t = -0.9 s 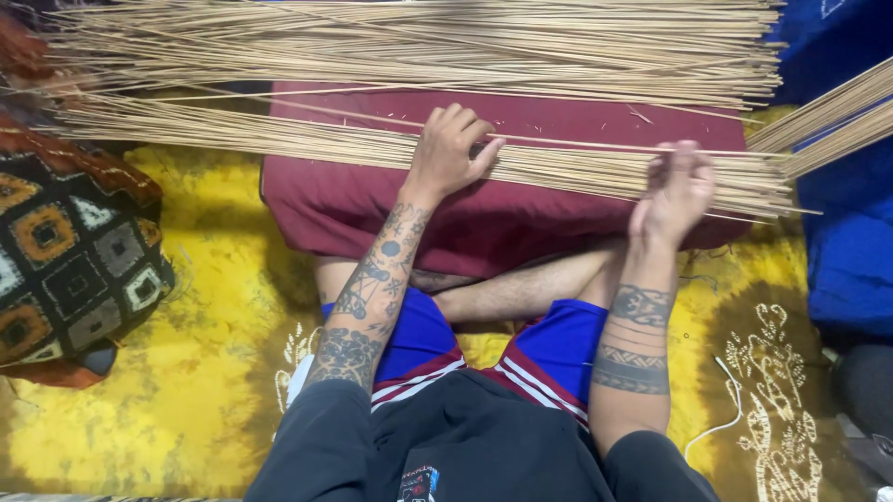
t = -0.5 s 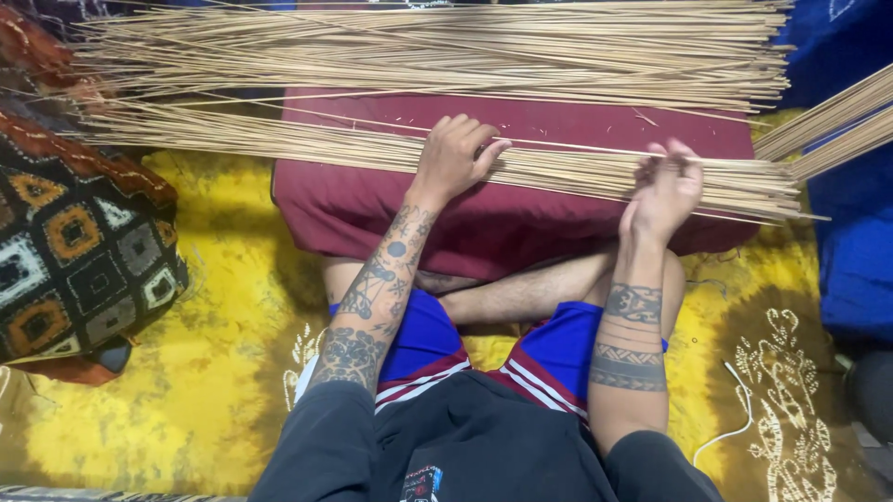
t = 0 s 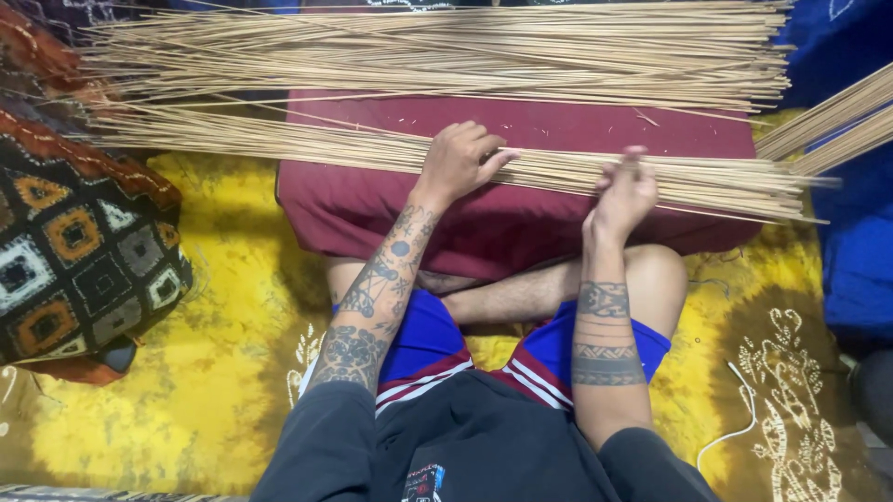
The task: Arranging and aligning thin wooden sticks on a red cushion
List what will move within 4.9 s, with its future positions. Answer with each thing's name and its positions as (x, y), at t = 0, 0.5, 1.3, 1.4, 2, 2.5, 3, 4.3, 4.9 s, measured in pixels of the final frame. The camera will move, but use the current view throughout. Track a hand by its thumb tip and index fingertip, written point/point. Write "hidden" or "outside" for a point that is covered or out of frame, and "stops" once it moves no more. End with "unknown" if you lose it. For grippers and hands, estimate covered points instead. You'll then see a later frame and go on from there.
single thin wooden stick: (481, 145) (538, 153) (591, 160) (617, 163) (636, 169) (639, 167) (634, 175) (545, 153) (479, 152)
left hand: (515, 155)/(502, 148) (516, 156)/(503, 148) (516, 157)/(503, 149) (516, 158)/(502, 148) (517, 159)/(501, 150) (517, 158)/(499, 149) (515, 155)/(499, 147) (338, 138)/(337, 129) (390, 137)/(403, 127)
right hand: (641, 150)/(627, 154) (580, 152)/(576, 146) (595, 152)/(591, 143) (633, 160)/(621, 165) (621, 157)/(606, 148) (610, 155)/(590, 159) (577, 153)/(573, 154) (663, 148)/(657, 149) (639, 153)/(641, 147)

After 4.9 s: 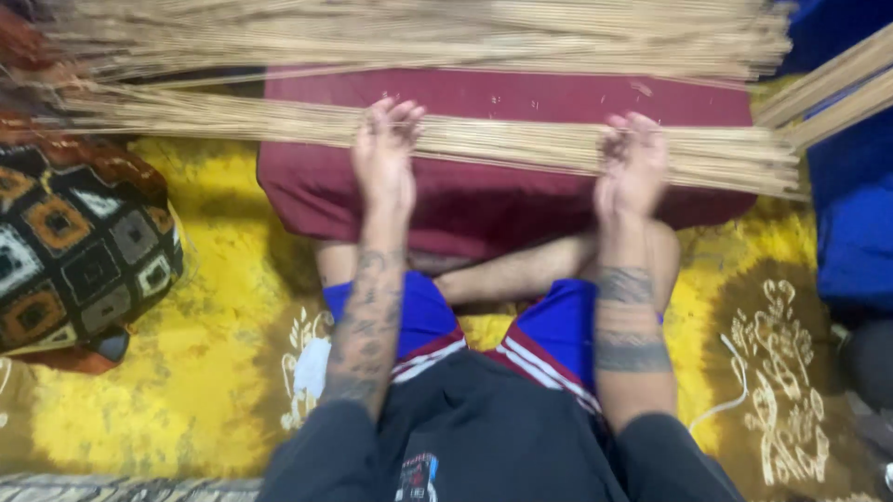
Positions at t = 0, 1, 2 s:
single thin wooden stick: (467, 125) (436, 155) hidden
left hand: (374, 112)/(387, 101) (371, 113)/(388, 124) (494, 130)/(496, 121)
right hand: (634, 123)/(636, 116) (521, 132)/(547, 103) (519, 136)/(546, 105)

